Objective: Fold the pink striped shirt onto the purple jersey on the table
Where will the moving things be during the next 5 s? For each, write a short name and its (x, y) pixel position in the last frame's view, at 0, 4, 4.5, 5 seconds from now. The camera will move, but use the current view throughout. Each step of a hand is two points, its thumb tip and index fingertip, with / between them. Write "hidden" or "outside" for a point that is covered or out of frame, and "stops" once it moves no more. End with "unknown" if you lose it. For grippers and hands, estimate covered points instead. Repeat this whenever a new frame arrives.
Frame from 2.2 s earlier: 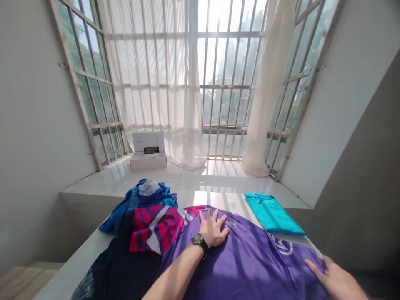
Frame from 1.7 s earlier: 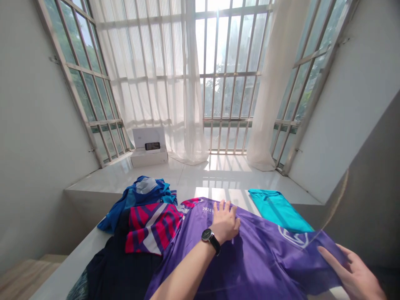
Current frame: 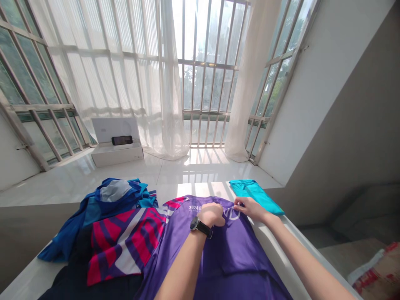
purple jersey with pink striped sleeve: (216, 258) (223, 237) (216, 250) (212, 244)
right hand: (234, 205)/(235, 208) (245, 195)/(246, 198) (192, 194)/(192, 196) (172, 196)/(174, 200)

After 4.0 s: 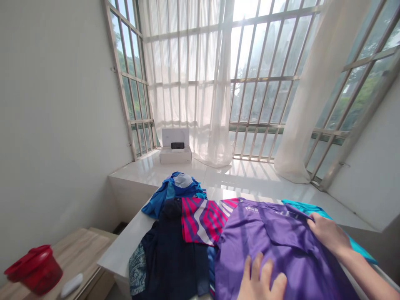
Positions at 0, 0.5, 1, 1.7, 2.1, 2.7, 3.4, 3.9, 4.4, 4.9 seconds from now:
purple jersey with pink striped sleeve: (275, 254) (271, 253) (268, 246) (273, 243) (276, 248) (274, 252) (275, 252) (277, 255) (279, 253) (275, 250)
right hand: (306, 218)/(307, 223) (243, 199)/(242, 201) (227, 194)/(227, 199) (224, 203)/(232, 210) (233, 199)/(239, 203) (248, 201)/(251, 205) (252, 201)/(254, 205) (265, 206)/(267, 209) unknown

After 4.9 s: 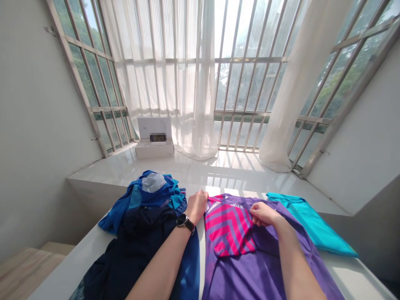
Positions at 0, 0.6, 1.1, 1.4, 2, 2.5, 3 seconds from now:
purple jersey with pink striped sleeve: (259, 257) (259, 256) (258, 253) (258, 252) (259, 252) (259, 253) (248, 256)
left hand: (204, 198)/(207, 202) (204, 198)/(207, 201) (204, 196)/(208, 201) (203, 197)/(208, 201) (201, 197)/(206, 202) (240, 225)/(234, 210) (231, 220)/(230, 206)

